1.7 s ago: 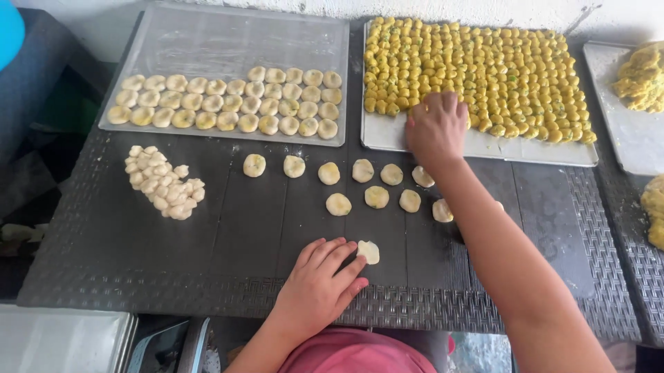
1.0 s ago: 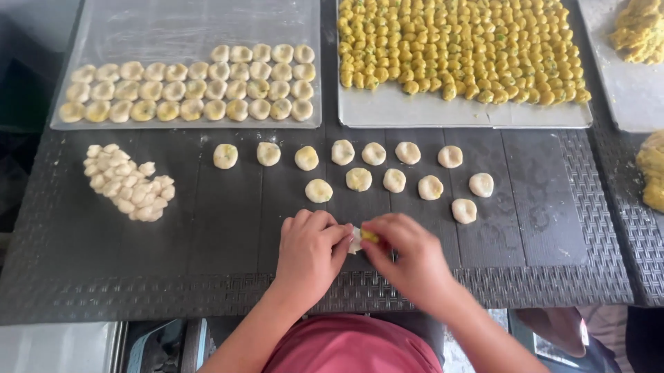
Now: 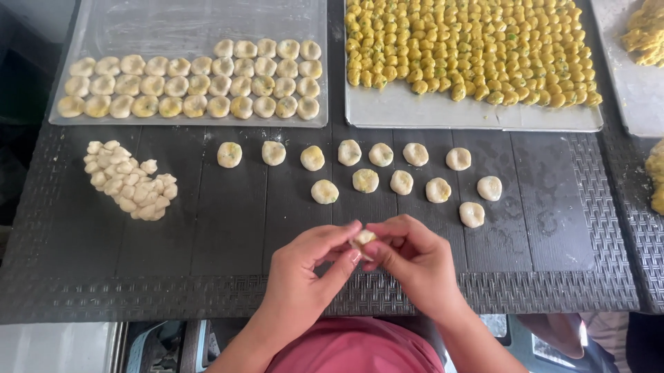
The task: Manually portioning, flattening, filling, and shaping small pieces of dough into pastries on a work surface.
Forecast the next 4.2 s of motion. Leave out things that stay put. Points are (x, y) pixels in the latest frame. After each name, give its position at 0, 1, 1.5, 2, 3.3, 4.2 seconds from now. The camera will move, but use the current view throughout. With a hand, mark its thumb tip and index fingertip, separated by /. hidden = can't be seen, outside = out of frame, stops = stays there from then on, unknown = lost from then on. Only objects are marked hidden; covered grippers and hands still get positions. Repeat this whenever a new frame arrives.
flat dough piece shaped into a pastry: (363, 240) (349, 245) (350, 249) (350, 246) hidden hidden
round dimpled pastry: (229, 154) (229, 154) (229, 154) (229, 154) (227, 160) (173, 37)
round dimpled pastry: (472, 214) (472, 214) (472, 214) (472, 214) (522, 194) (192, 25)
left hand: (356, 258)/(361, 226) (340, 244)/(352, 230) (323, 258)/(342, 231) (336, 238)/(339, 224) (222, 158)/(206, 173) (174, 33)/(166, 16)
right hand: (371, 251)/(369, 232) (359, 240)/(358, 225) (346, 252)/(355, 229) (351, 227)/(353, 216) (513, 181)/(515, 180) (178, 29)/(183, 13)

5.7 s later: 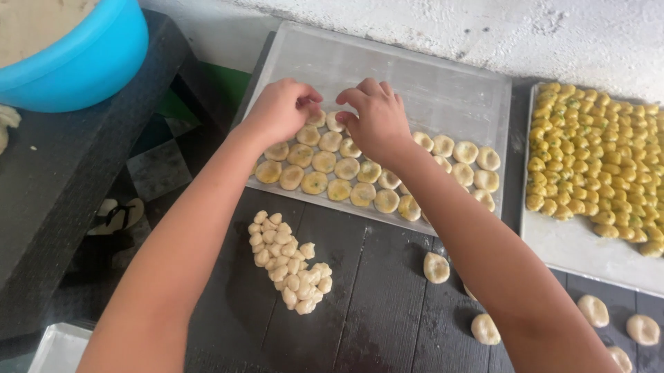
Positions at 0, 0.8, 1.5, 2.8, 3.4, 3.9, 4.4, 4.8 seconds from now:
round dimpled pastry: (315, 117) (338, 122) stops
round dimpled pastry: (437, 267) (445, 283) (420, 268) (351, 91) (471, 132) stops
round dimpled pastry: (469, 291) (483, 298) (509, 293) (470, 98) (484, 135) (494, 139) stops
round dimpled pastry: hidden hidden (525, 289) hidden (290, 113) stops
round dimpled pastry: (646, 333) (646, 333) hidden hidden hidden hidden (661, 317) outside
round dimpled pastry: (486, 328) (486, 328) (434, 274) (267, 108) stops
round dimpled pastry: (531, 327) (531, 327) (531, 327) (531, 327) (531, 327) (531, 327) (549, 327) hidden
round dimpled pastry: (618, 361) (618, 361) (618, 361) (618, 361) (618, 361) (618, 361) (618, 361) (592, 358)
round dimpled pastry: (336, 121) (358, 127) stops
left hand: (322, 110)/(320, 106) (454, 294)/(451, 270) (446, 297)/(441, 265) (352, 92)/(354, 77) (474, 135)/(475, 125) (527, 316)/(519, 301) (560, 345)/(561, 331) (593, 372)/(581, 342)
right hand: (341, 117)/(341, 104) (488, 309)/(493, 294) (524, 315)/(499, 282) (470, 97)/(469, 83) (484, 140)/(480, 123) (562, 309)/(566, 298) outside/(659, 306) (637, 340)/(650, 317)

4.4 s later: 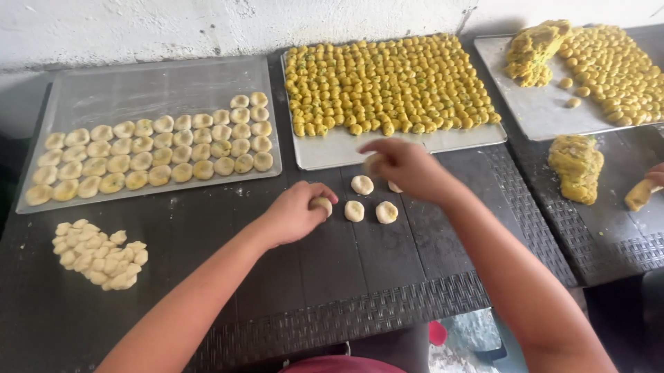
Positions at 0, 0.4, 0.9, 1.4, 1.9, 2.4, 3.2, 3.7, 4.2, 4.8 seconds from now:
round dimpled pastry: (362, 184) (362, 184) (362, 184) (362, 184) (362, 184) (362, 184) (362, 184) (366, 175) (217, 143) (129, 115)
round dimpled pastry: (395, 185) (397, 182) (248, 91) (228, 108) hidden hidden (205, 107) stops
round dimpled pastry: (373, 163) (409, 175) hidden hidden hidden hidden (224, 104) stops
round dimpled pastry: (321, 206) hidden hidden hidden (161, 106) (166, 111) stops
round dimpled pastry: (354, 210) (358, 214) (187, 106) (207, 110) (181, 106) stops
round dimpled pastry: (386, 212) (386, 212) (386, 212) hidden hidden hidden (387, 218) (352, 143) (177, 81) (148, 111)
left hand: (327, 214)/(330, 205) (364, 224)/(354, 208) (186, 104)/(189, 94) (208, 111)/(204, 99) (165, 108)/(168, 95) (170, 111)/(170, 107) (112, 251)/(114, 252) (361, 192)/(363, 193) (207, 153)/(221, 131) (134, 116)/(132, 109)
right hand: (377, 172)/(362, 154) (390, 190)/(399, 173) (231, 98)/(233, 83) (219, 110)/(217, 97) (173, 105)/(168, 97) (185, 92)/(183, 91) (382, 221)/(389, 214) (349, 145)/(352, 132) (174, 84)/(173, 65) (148, 123)/(145, 107)

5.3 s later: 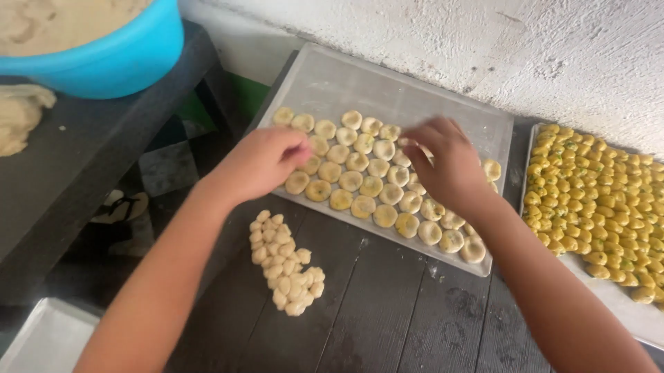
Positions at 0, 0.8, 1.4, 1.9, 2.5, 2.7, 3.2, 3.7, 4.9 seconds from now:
small dough ball: hidden (283, 246) (423, 331) stops
few yellow filling balls: hidden hidden hidden hidden (597, 270) (601, 263) (614, 340) outside outside
left hand: (308, 158)/(302, 160) (303, 267)/(285, 251) outside outside outside outside outside outside outside
right hand: (404, 147)/(400, 139) outside outside (557, 301)/(565, 287) (520, 236)/(540, 238) (521, 230)/(531, 231) (529, 359)/(547, 361) outside outside

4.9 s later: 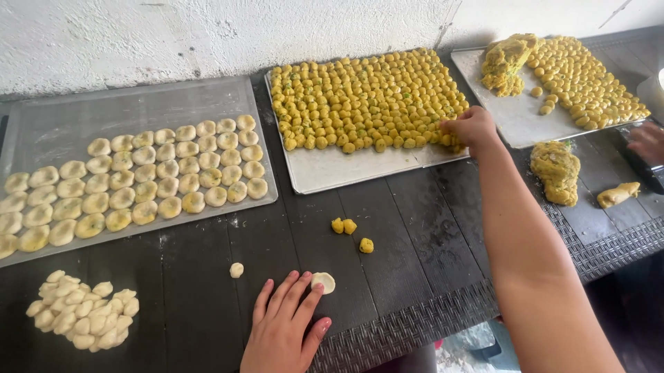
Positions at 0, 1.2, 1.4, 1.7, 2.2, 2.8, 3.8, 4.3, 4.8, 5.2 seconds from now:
bunch of yellow filling balls: (448, 138) (405, 158) (398, 160) (394, 163) (372, 177) (361, 193) (403, 240) stops
yellow filling ball: hidden hidden hidden hidden hidden hidden (422, 200) (327, 282) (329, 288) (317, 289)
left hand: (328, 319)/(321, 286) (328, 318)/(321, 286) (326, 319)/(321, 285) (327, 319)/(322, 286) (327, 317)/(322, 287) (327, 320)/(322, 287) (337, 334)/(329, 290) (320, 278)/(318, 275) (326, 296)/(317, 275) (315, 310)/(314, 293)
right hand: (440, 125)/(462, 122) (406, 131)/(411, 138) (393, 126)/(406, 130) (387, 123)/(396, 135) (356, 144)/(369, 152) (343, 154)/(347, 147) (424, 201)/(412, 191) (330, 290)/(326, 281) (324, 295)/(327, 282) (324, 307)/(316, 287)

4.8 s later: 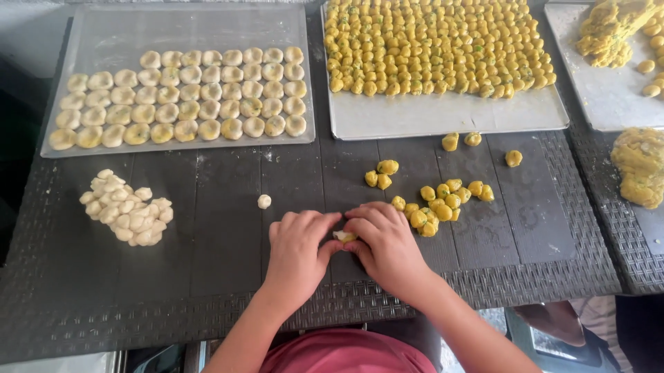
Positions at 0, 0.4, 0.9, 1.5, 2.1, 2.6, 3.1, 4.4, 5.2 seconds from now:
small white dough piece: (343, 236) (338, 238) (315, 225) (312, 239) (310, 236) (311, 236) (297, 244) (282, 247) (292, 246)
yellow filling ball: (349, 237) (337, 235) (319, 232) hidden hidden hidden hidden hidden hidden
left hand: (344, 245)/(338, 222) (331, 251)/(333, 234) (311, 232)/(309, 220) (303, 238)/(307, 232) (287, 243)/(297, 235) (308, 256)/(307, 227) (287, 237)/(288, 232) (273, 249)/(281, 248) (285, 243)/(286, 237)
right hand: (342, 242)/(347, 230) (340, 250)/(335, 230) (323, 243)/(314, 221) (314, 237)/(316, 213) (311, 238)/(317, 217) (319, 238)/(312, 231) (325, 221)/(325, 210) (287, 246)/(289, 243) (293, 232)/(296, 215)

